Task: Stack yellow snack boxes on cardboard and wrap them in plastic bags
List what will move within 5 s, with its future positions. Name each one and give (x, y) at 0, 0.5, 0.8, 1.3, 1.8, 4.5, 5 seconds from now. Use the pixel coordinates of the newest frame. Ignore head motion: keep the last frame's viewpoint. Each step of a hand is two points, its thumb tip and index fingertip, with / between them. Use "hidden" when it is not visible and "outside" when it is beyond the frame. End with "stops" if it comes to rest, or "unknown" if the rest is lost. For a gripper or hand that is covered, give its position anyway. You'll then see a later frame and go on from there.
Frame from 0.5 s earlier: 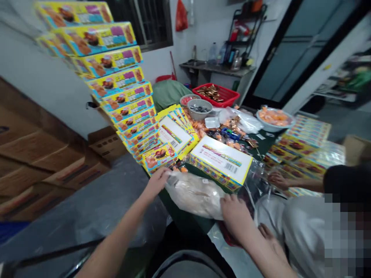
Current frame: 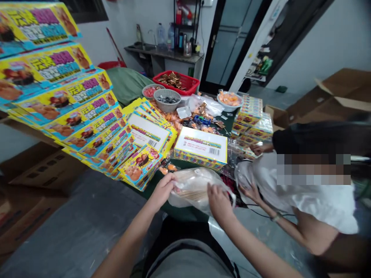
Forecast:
translucent plastic bag of wooden sticks: (197, 190) (193, 193) (197, 200) (196, 205) (199, 202) (230, 115) (223, 98)
bunch of wrapped wooden sticks: hidden hidden hidden hidden hidden (114, 228) (119, 238)
left hand: (175, 184)/(178, 183) (174, 198)/(174, 180) (171, 207)/(171, 189) (175, 207)/(175, 191) (180, 213)/(178, 199) (144, 229)/(135, 220) (144, 235)/(140, 236)
right hand: (209, 196)/(203, 188) (196, 200)/(187, 184) (195, 204)/(188, 198) (205, 194)/(197, 181) (199, 211)/(188, 199) (250, 75)/(249, 88) (236, 73)/(235, 75)

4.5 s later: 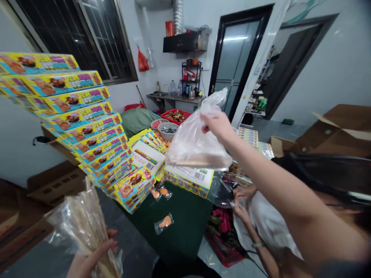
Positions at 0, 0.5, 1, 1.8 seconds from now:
translucent plastic bag of wooden sticks: (197, 142) (203, 130) (204, 143) (177, 198)
bunch of wrapped wooden sticks: (90, 230) (91, 246) (113, 228) (137, 216)
left hand: (113, 237)/(110, 230) (113, 248)/(110, 253) (129, 230)/(126, 232) (140, 226)/(147, 218)
right hand: (199, 117)/(200, 125) (207, 114)/(206, 115) (212, 116)/(214, 120) (183, 195)/(185, 199)

